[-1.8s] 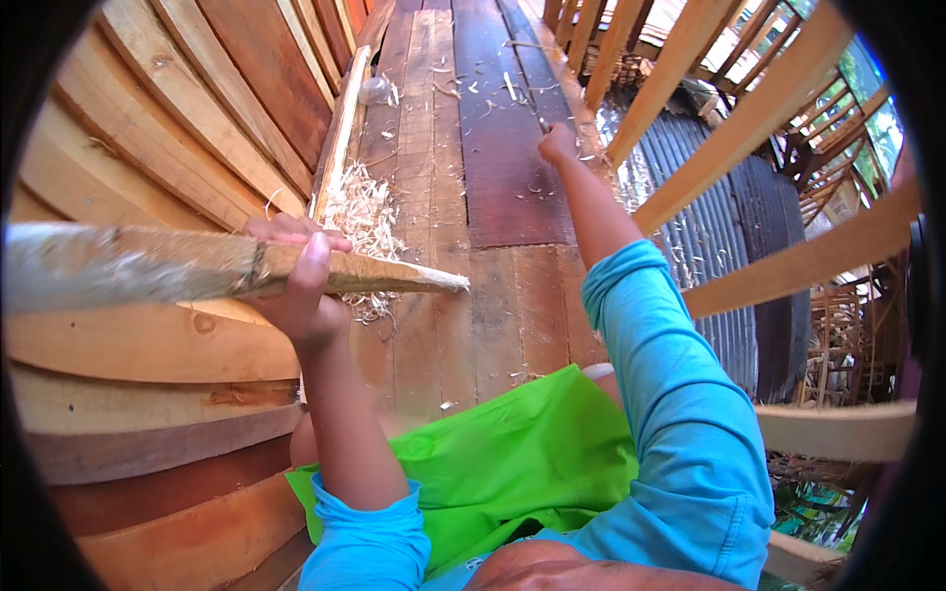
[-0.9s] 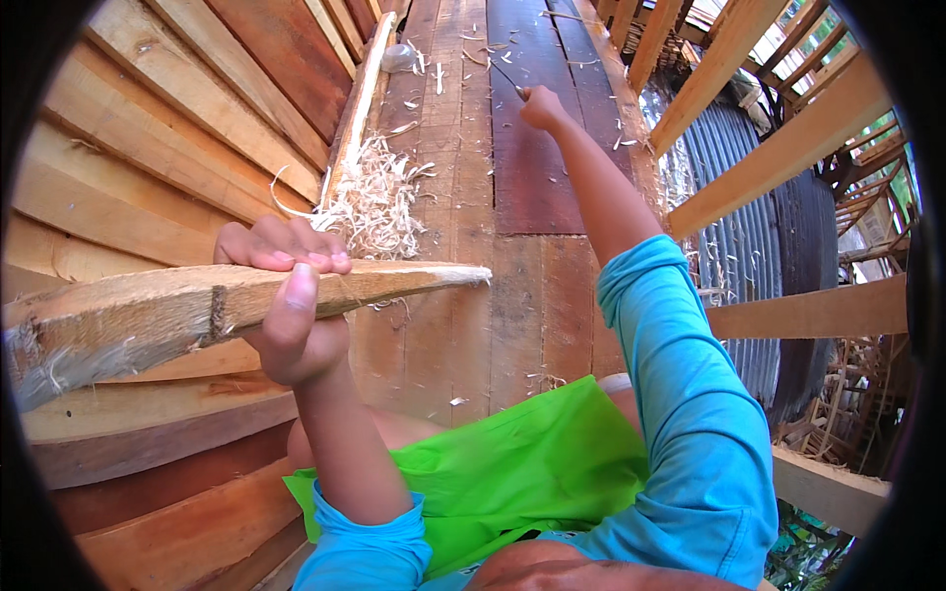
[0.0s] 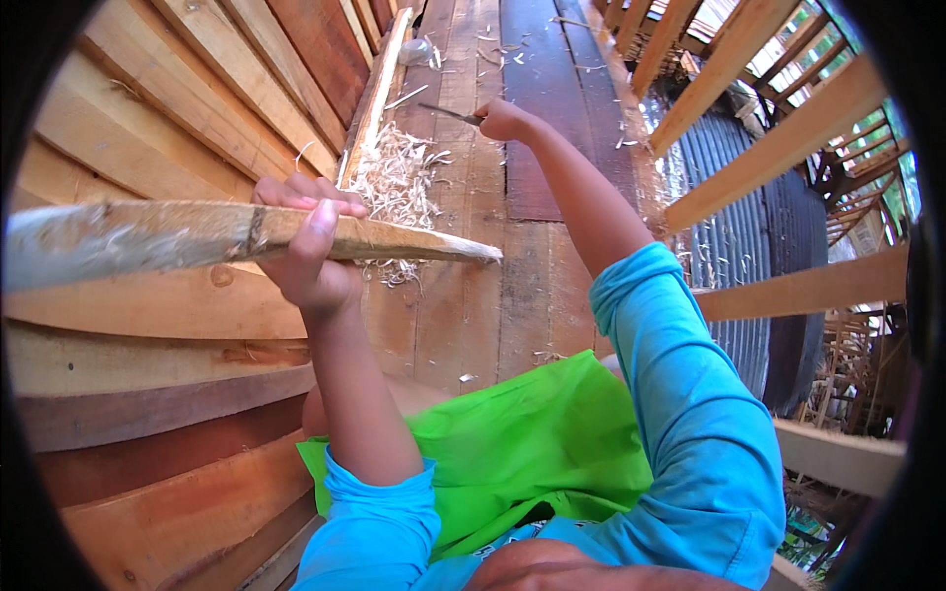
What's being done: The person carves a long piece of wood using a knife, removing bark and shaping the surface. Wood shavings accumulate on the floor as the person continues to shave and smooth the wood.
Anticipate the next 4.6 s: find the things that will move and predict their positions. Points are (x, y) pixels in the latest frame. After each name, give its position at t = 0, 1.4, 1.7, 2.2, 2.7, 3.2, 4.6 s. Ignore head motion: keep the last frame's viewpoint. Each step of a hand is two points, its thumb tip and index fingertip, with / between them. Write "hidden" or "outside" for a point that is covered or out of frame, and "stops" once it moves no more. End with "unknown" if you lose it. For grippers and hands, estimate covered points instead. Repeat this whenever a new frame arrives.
long tapered wooden stick: (254, 233) (286, 205) (290, 206) (305, 218) (294, 229) (261, 236) (284, 248)
thin-bladed knife: (458, 115) (496, 226) (498, 219) (463, 219) (465, 208) (480, 232) (444, 223)
left hand: (323, 209)/(301, 207) (348, 154)/(303, 157) (356, 155)/(319, 163) (380, 158)/(318, 165) (359, 189)/(304, 186) (296, 194)/(293, 199) (321, 184)/(324, 212)
right hand: (479, 126)/(475, 127) (499, 243)/(500, 256) (504, 242)/(504, 257) (483, 241)/(484, 258) (496, 231)/(499, 247) (494, 253)/(497, 270) (479, 240)/(479, 269)

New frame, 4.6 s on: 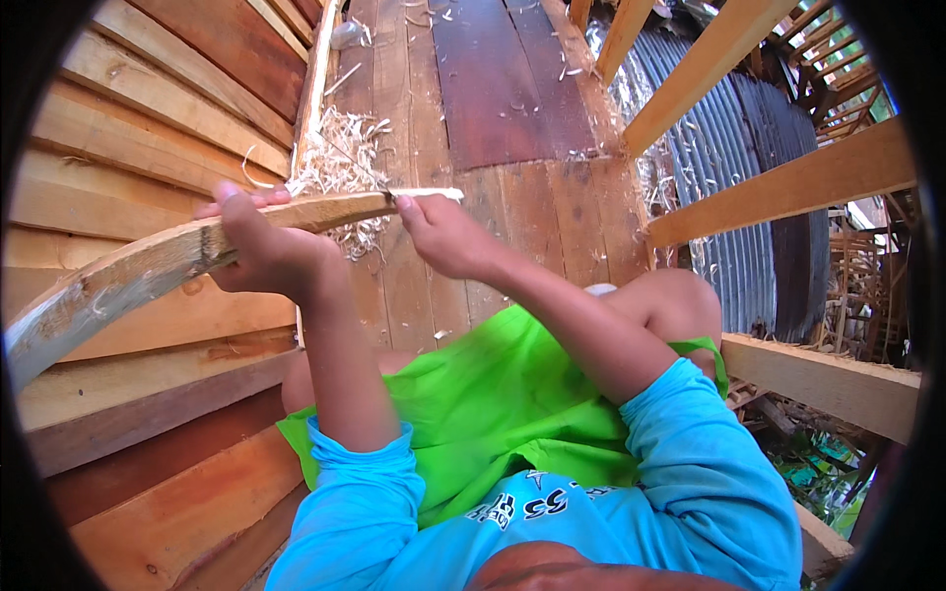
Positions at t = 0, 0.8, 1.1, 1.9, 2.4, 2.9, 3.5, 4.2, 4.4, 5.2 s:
long tapered wooden stick: (207, 244) (244, 227) (241, 221) (205, 241) (200, 249) (209, 234) (152, 259) (160, 253) (151, 270) (200, 251)
thin-bladed knife: (378, 186) (349, 185) (429, 189) (423, 194) (394, 197) (434, 194) (442, 201) (453, 195) (407, 195) (383, 202)
left hand: (222, 184)/(235, 206) (203, 195)/(226, 214) (203, 194)/(221, 209) (208, 192)/(221, 213) (213, 193)/(228, 213) (229, 194)/(223, 202) (253, 188)/(236, 198) (237, 187)/(232, 199) (230, 192)/(232, 208) (212, 199)/(228, 220)
right hand: (412, 194)/(424, 223) (399, 206)/(410, 227) (439, 194)/(451, 223) (434, 196)/(448, 224) (424, 196)/(444, 224) (437, 197)/(451, 221) (445, 196)/(458, 225) (449, 194)/(463, 224) (420, 197)/(435, 226) (406, 203)/(423, 236)

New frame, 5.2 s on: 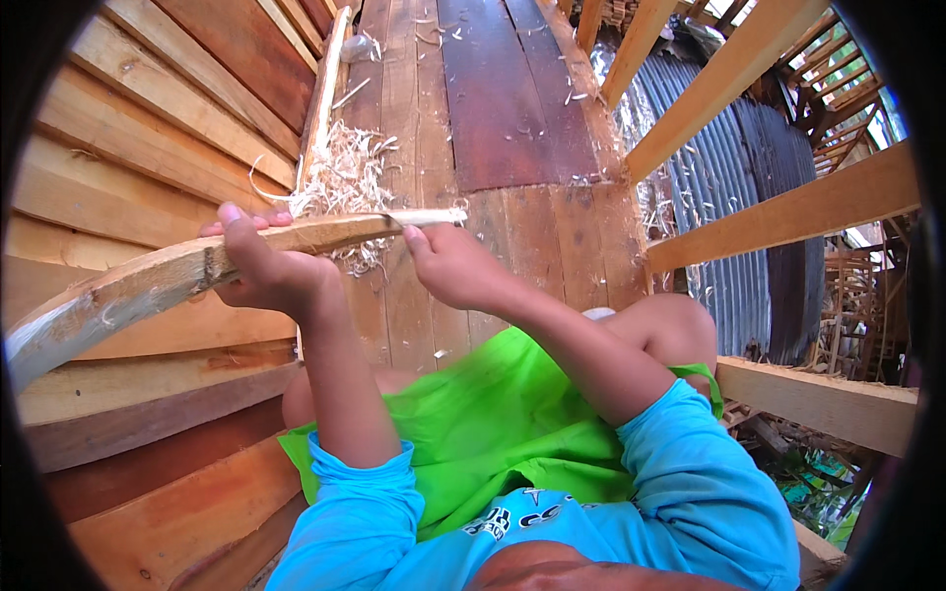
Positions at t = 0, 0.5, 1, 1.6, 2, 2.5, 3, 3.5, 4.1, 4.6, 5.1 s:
long tapered wooden stick: (211, 260) (217, 255) (224, 242) (225, 260) (227, 253) (226, 254) (236, 241) (236, 243) (207, 253) stops
thin-bladed knife: (392, 220) (422, 217) (461, 201) (428, 219) (446, 217) (463, 212) (477, 221) (477, 223) (415, 214) (437, 209) (399, 216)
left hand: (226, 208)/(241, 230) (232, 205)/(244, 229) (240, 191)/(245, 211) (241, 204)/(247, 225) (247, 197)/(253, 218) (251, 198)/(252, 220) (270, 199)/(243, 205) (270, 199)/(236, 204) (223, 216)/(208, 232) (222, 205)/(211, 226) (224, 205)/(207, 223)
right hand: (415, 222)/(430, 256) (432, 221)/(449, 255) (470, 217)/(480, 248) (451, 229)/(466, 259) (475, 245)/(482, 259) (495, 243)/(500, 244) (489, 251)/(487, 253) (490, 252)/(491, 254) (430, 225)/(443, 245) (444, 228)/(454, 239) (428, 233)/(439, 248)

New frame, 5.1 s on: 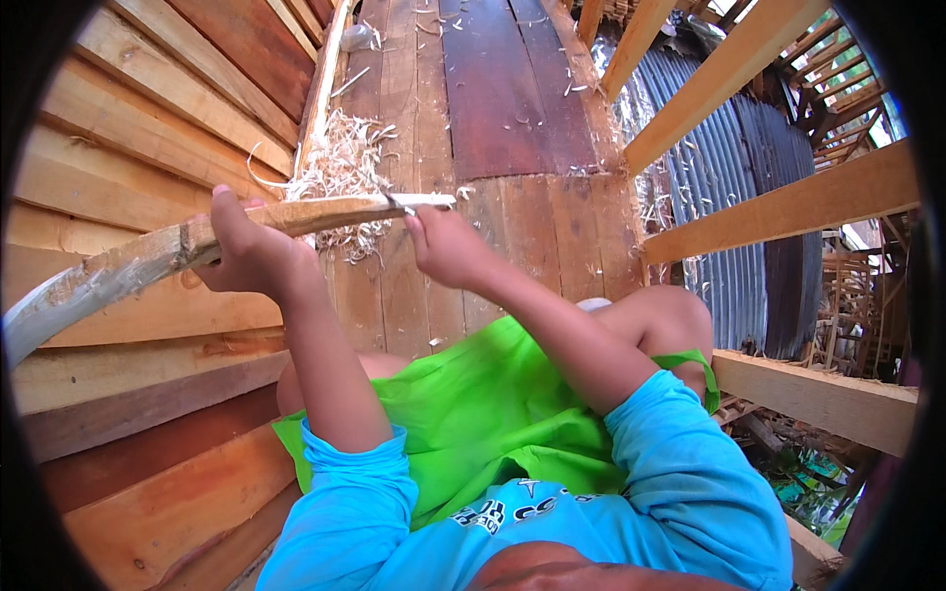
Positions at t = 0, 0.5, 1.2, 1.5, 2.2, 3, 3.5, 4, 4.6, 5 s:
long tapered wooden stick: (200, 239) (202, 229) (206, 227) (202, 232) (205, 233) (206, 227) (207, 230) (204, 228) (218, 233) (209, 228)
thin-bladed knife: (395, 202) (435, 192) (438, 196) (439, 199) (437, 201) (433, 195) (449, 191) (450, 198) (411, 203) (428, 206)
left hand: (220, 189)/(204, 208) (221, 180)/(202, 201) (226, 176)/(213, 196) (219, 184)/(209, 203) (226, 180)/(224, 199) (225, 180)/(222, 201) (231, 176)/(215, 194) (226, 177)/(220, 197) (255, 184)/(234, 190) (241, 191)/(215, 188)
right hand: (423, 219)/(434, 234) (440, 208)/(450, 221) (441, 213)/(451, 226) (436, 216)/(447, 228) (441, 215)/(452, 226) (439, 216)/(446, 229) (466, 209)/(476, 211) (456, 218)/(467, 230) (429, 219)/(441, 233) (438, 218)/(449, 233)

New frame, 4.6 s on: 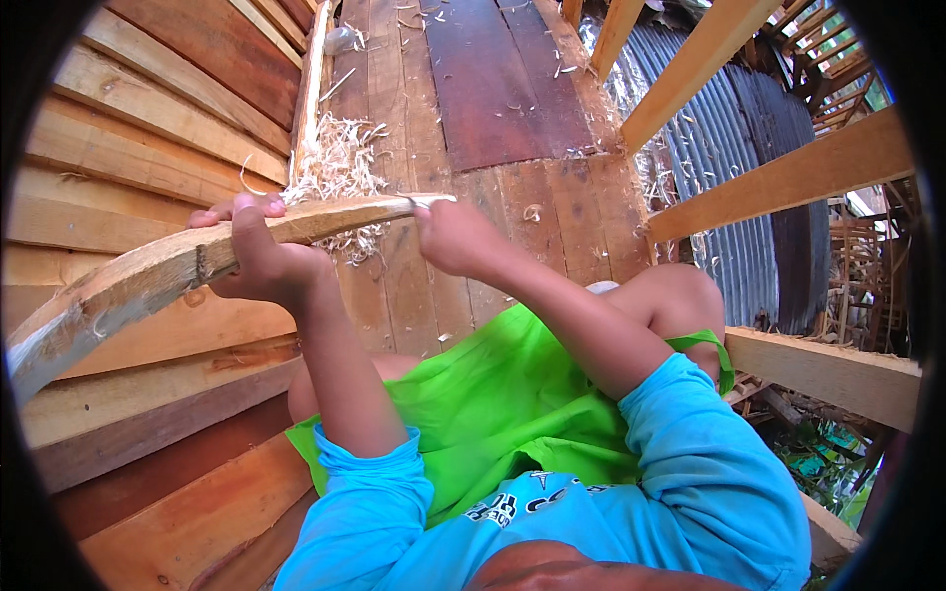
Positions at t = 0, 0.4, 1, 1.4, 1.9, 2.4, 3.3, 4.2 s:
thin-bladed knife: (409, 201) (428, 203) (400, 206) (401, 201) (422, 201) (463, 193) (464, 194) (447, 205)
left hand: (243, 199)/(224, 207) (231, 207)/(206, 206) (232, 211)/(205, 213) (241, 205)/(217, 207) (226, 206)/(218, 217) (230, 196)/(222, 210) stops
right hand: (430, 216)/(443, 229) (438, 215)/(451, 228) (427, 221)/(440, 232) (427, 218)/(443, 230) (442, 215)/(452, 226) (461, 214)/(468, 220) (461, 221)/(472, 227) (454, 219)/(469, 227)

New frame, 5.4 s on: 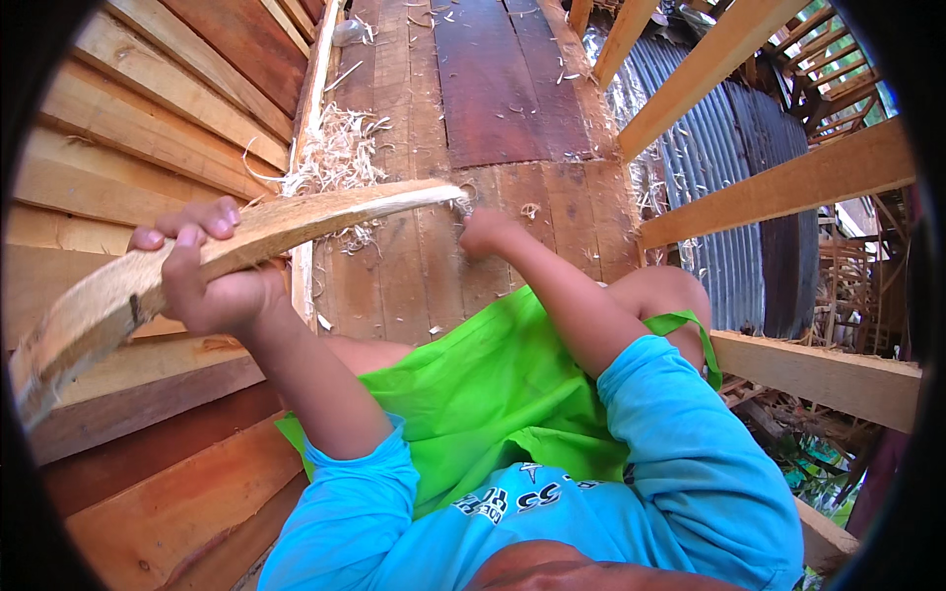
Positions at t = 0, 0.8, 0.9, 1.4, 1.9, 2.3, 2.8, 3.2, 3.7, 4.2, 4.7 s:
long tapered wooden stick: (222, 248) (200, 196) (216, 177) (226, 191) (218, 197) (216, 199) (220, 212) (222, 210) (232, 193) (220, 216) (241, 193)
thin-bladed knife: (458, 210) (370, 171) (403, 175) (402, 162) (428, 184) (434, 186) (396, 184) (396, 184) (449, 183) (417, 191) (454, 184)
left hand: (186, 237)/(158, 235) (219, 161)/(197, 166) (236, 151)/(207, 150) (253, 142)/(222, 154) (242, 150)/(227, 167) (251, 147)/(225, 163) (257, 156)/(227, 166) (252, 161)/(220, 173) (263, 158)/(241, 168) (273, 164)/(256, 184) (283, 158)/(261, 177)
right hand: (469, 233)/(475, 229) (408, 198)/(416, 217) (412, 196)/(420, 215) (419, 190)/(425, 208) (430, 197)/(439, 208) (439, 201)/(449, 215) (419, 197)/(432, 211) (417, 196)/(427, 212) (443, 200)/(453, 213) (432, 198)/(443, 212) (453, 202)/(462, 218)

